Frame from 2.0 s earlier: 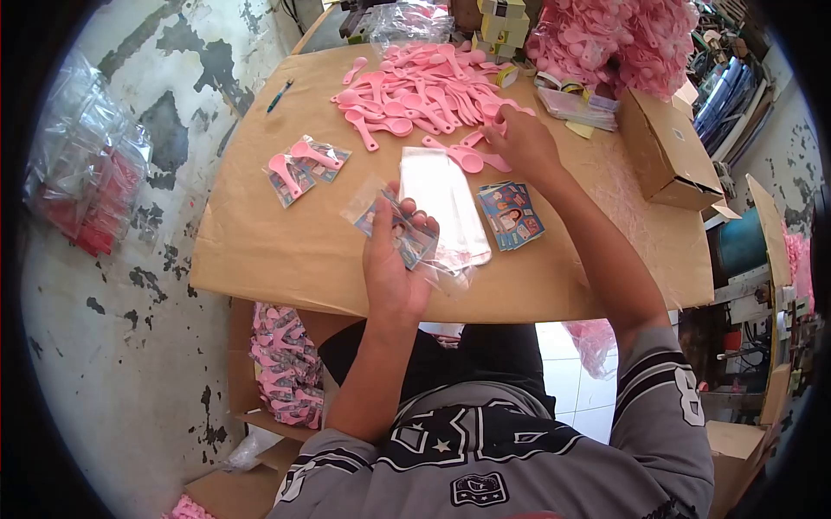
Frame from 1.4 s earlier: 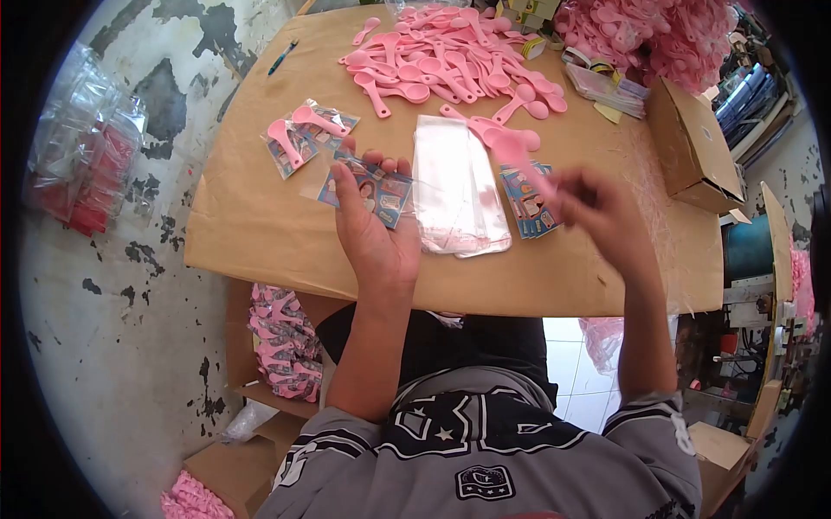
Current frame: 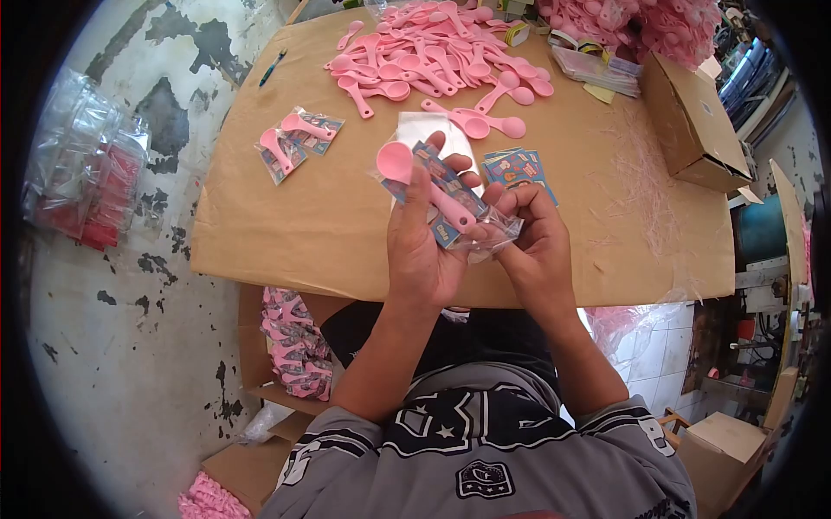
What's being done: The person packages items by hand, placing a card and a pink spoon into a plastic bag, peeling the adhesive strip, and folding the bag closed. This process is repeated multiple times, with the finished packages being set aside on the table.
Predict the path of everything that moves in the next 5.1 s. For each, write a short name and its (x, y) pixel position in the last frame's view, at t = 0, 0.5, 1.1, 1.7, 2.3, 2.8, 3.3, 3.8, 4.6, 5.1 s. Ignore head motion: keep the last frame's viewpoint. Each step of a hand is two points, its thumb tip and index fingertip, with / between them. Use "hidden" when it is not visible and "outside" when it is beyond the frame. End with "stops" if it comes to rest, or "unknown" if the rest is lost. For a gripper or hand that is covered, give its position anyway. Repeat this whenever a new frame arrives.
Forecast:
pink plastic spoon: (423, 187) (417, 180) (509, 180) hidden hidden hidden hidden hidden (290, 141) (290, 141)
blue printed card: (435, 195) (423, 193) (498, 221) (480, 246) (499, 257) (485, 238) (494, 237) (503, 249) (297, 147) (297, 147)
clear plastic bag: (439, 199) (432, 208) (498, 212) (483, 239) (500, 251) (486, 233) (494, 233) (503, 247) (292, 144) (292, 144)
blue printed card: (522, 176) (522, 176) (522, 176) (522, 176) (522, 176) (522, 176) (522, 176) (522, 176) (522, 176) (550, 169)
clear plastic bag: hidden hidden hidden hidden hidden hidden hidden hidden (438, 175) (419, 161)
left hand: (406, 169)/(433, 138) (415, 155)/(444, 133) (466, 181)/(483, 152) (494, 219)/(482, 161) (511, 238)/(504, 186) (483, 213)/(488, 189) (476, 207)/(486, 193) (484, 226)/(488, 210) (346, 162)/(339, 139) (395, 167)/(388, 174)
right hand: (476, 229)/(500, 209) (510, 254)/(501, 237) (513, 209)/(527, 152) (525, 185)/(530, 153) (580, 161)/(590, 151) (536, 204)/(527, 194) (538, 205)/(528, 194) (538, 217)/(531, 202) (552, 183)/(567, 179) (554, 185)/(558, 194)

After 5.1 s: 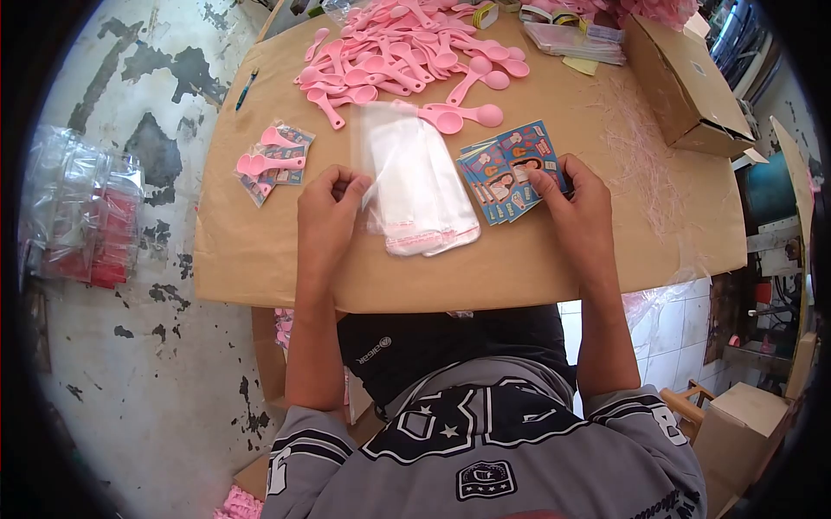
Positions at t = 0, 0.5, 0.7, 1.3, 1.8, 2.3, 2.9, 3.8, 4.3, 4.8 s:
pink plastic spoon: (469, 79) (469, 79) (469, 79) (469, 79) (469, 79) (469, 79) (469, 79) (483, 73) (487, 190) (398, 215)
blue printed card: (527, 158) (487, 164) (423, 221) (438, 224) (427, 196) (371, 253) (350, 224) (315, 244) (301, 213) (362, 220)
clear plastic bag: (387, 169) (316, 198) (334, 204) (393, 190) (439, 209) (405, 238) (386, 217) (318, 241) (302, 214) (381, 215)
left hand: (367, 177)/(363, 184) (314, 186)/(322, 174) (340, 189)/(345, 172) (402, 180)/(407, 162) (447, 202)/(441, 173) (383, 194)/(368, 135) (381, 179)/(397, 148) (302, 205)/(320, 185) (267, 199)/(282, 170) (331, 187)/(364, 155)
right hand: (534, 174)/(542, 182) (530, 174)/(524, 162) (474, 217)/(472, 206) (473, 229)/(470, 213) (479, 202)/(480, 184) (446, 240)/(449, 234) (450, 240)/(452, 207) (489, 86)/(481, 79) (519, 207)/(518, 192) (455, 246)/(461, 230)

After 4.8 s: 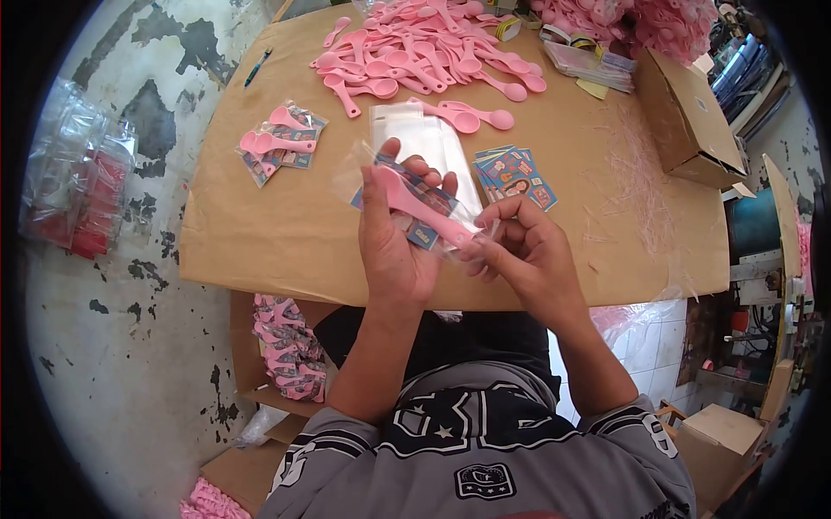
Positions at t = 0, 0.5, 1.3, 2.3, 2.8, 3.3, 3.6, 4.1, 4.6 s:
pink plastic spoon: (419, 208) (398, 195) (495, 277) (477, 274) (468, 272) (487, 288) (495, 305) (373, 211) (275, 137)
blue printed card: (409, 202) (411, 206) (496, 231) (496, 261) (471, 233) (486, 246) (497, 254) (483, 227) (280, 145)
clear plastic bag: (413, 204) (412, 211) (497, 221) (497, 252) (472, 229) (487, 241) (498, 254) (483, 227) (276, 141)
left hand: (359, 170)/(394, 144) (382, 167)/(412, 147) (463, 192)/(486, 164) (501, 240)/(496, 187) (461, 205)/(472, 189) (460, 218)/(466, 205) (456, 230)/(465, 225) (460, 254)/(471, 217) (346, 172)/(334, 156)
right hand: (476, 243)/(481, 230) (477, 270)/(467, 242) (511, 224)/(520, 164) (545, 171)/(555, 157) (529, 201)/(523, 191) (520, 206)/(507, 200) (538, 219)/(527, 222) (549, 203)/(557, 173) (540, 191)/(556, 184)

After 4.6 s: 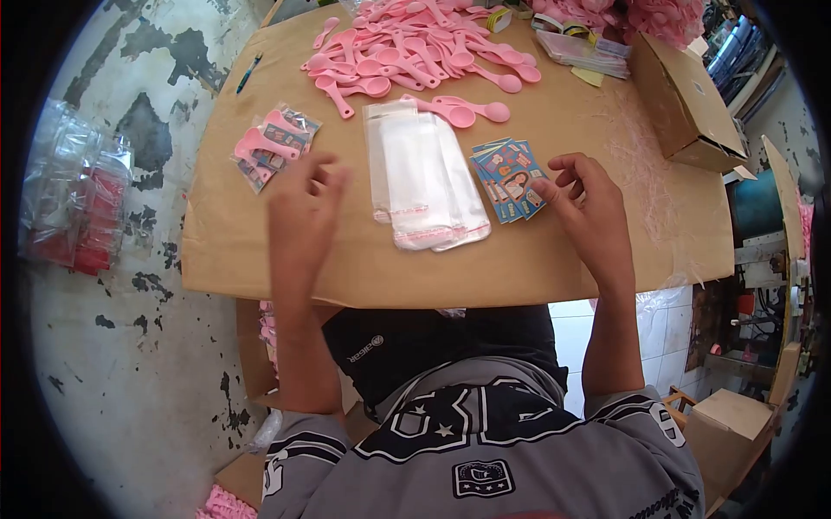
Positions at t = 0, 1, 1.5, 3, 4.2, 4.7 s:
blue printed card: (513, 178) (567, 149) (538, 159) (474, 223) (437, 225) (419, 216)
clear plastic bag: (393, 158) (375, 159) (356, 164) (419, 185) (445, 223) (434, 218)
left hand: (341, 175)/(329, 159) (364, 170)/(349, 164) (354, 168)/(350, 160) (437, 178)/(437, 156) (421, 183)/(407, 119) (425, 180)/(436, 135)
right hand: (540, 184)/(556, 175) (564, 162)/(561, 165) (546, 170)/(542, 172) (494, 225)/(488, 217) (471, 231)/(495, 243) (456, 217)/(495, 207)

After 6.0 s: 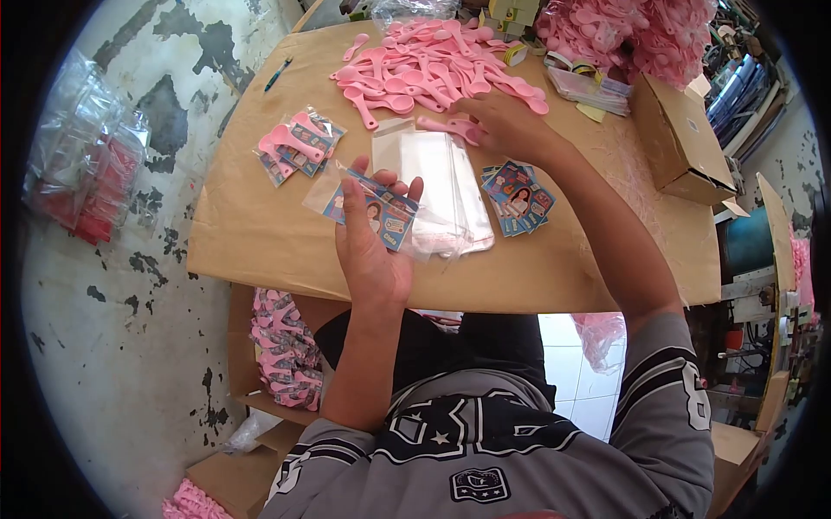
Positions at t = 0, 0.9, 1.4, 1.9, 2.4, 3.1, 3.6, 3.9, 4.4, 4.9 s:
pink plastic spoon: (478, 128) (538, 135) (543, 147) (561, 140) (513, 294) (506, 239) (512, 255) (542, 271) (510, 304) hidden
blue printed card: (371, 209) (368, 213) (371, 225) (373, 235) (404, 223) (510, 248) (511, 264) (541, 273) (520, 262) (505, 264)
clear plastic bag: (371, 210) (371, 216) (382, 236) (386, 251) (425, 247) (516, 256) (521, 288) (551, 275) (521, 251) (511, 252)
left hand: (343, 183)/(366, 160) (339, 188)/(362, 165) (342, 206)/(367, 177) (342, 225)/(368, 189) (382, 230)/(408, 171) (493, 211)/(518, 190) (522, 227)/(547, 206) (500, 233)/(511, 211) (533, 229)/(529, 200) (520, 239)/(504, 171)
right hand: (471, 133)/(456, 113) (565, 141)/(555, 140) (575, 134)/(578, 122) (573, 152)/(580, 146) (543, 321)/(533, 302) (547, 285)/(568, 257) (555, 293)/(549, 276) (569, 304)/(570, 275) (545, 251)/(555, 184) (543, 197)/(551, 166)

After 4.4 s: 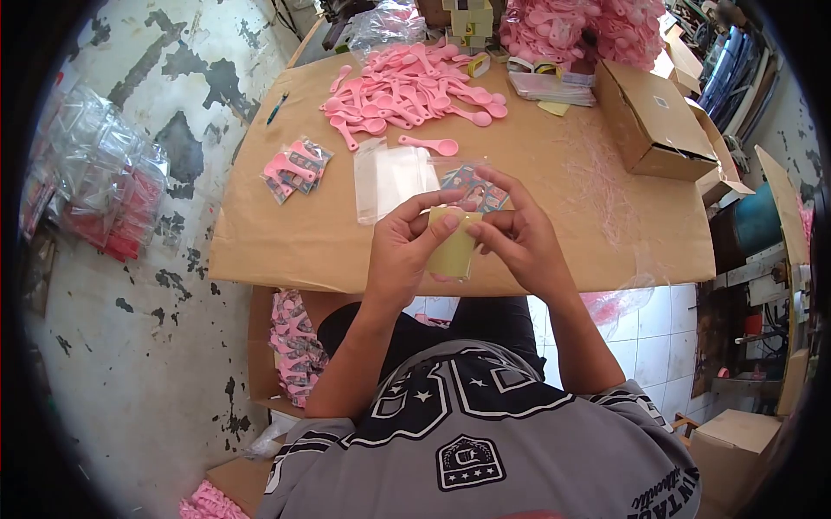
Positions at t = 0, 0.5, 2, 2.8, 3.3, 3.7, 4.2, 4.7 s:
pink plastic spoon: (445, 276) hidden hidden (345, 159) (304, 170) stops
blue printed card: (451, 241) (439, 244) (448, 203) (354, 180) (308, 171) stops
clear plastic bag: (452, 232) (440, 233) (449, 201) (344, 162) (305, 171) stops
blue printed card: (478, 191) (478, 191) (478, 191) (478, 191) (478, 191) (478, 191) (510, 169) (498, 167)
left hand: (453, 212)/(457, 190) (449, 222)/(435, 170) (426, 185)/(434, 175) (342, 174)/(342, 156) (358, 192)/(339, 187) (353, 191)/(343, 191) (347, 186)/(346, 194) (344, 190)/(343, 194)
right hand: (470, 229)/(481, 174) (462, 185)/(457, 159) (470, 174)/(463, 173) (536, 149)/(532, 136) (493, 180)/(500, 168) (485, 187)/(499, 183) (522, 156)/(521, 160) (508, 162)/(507, 164)

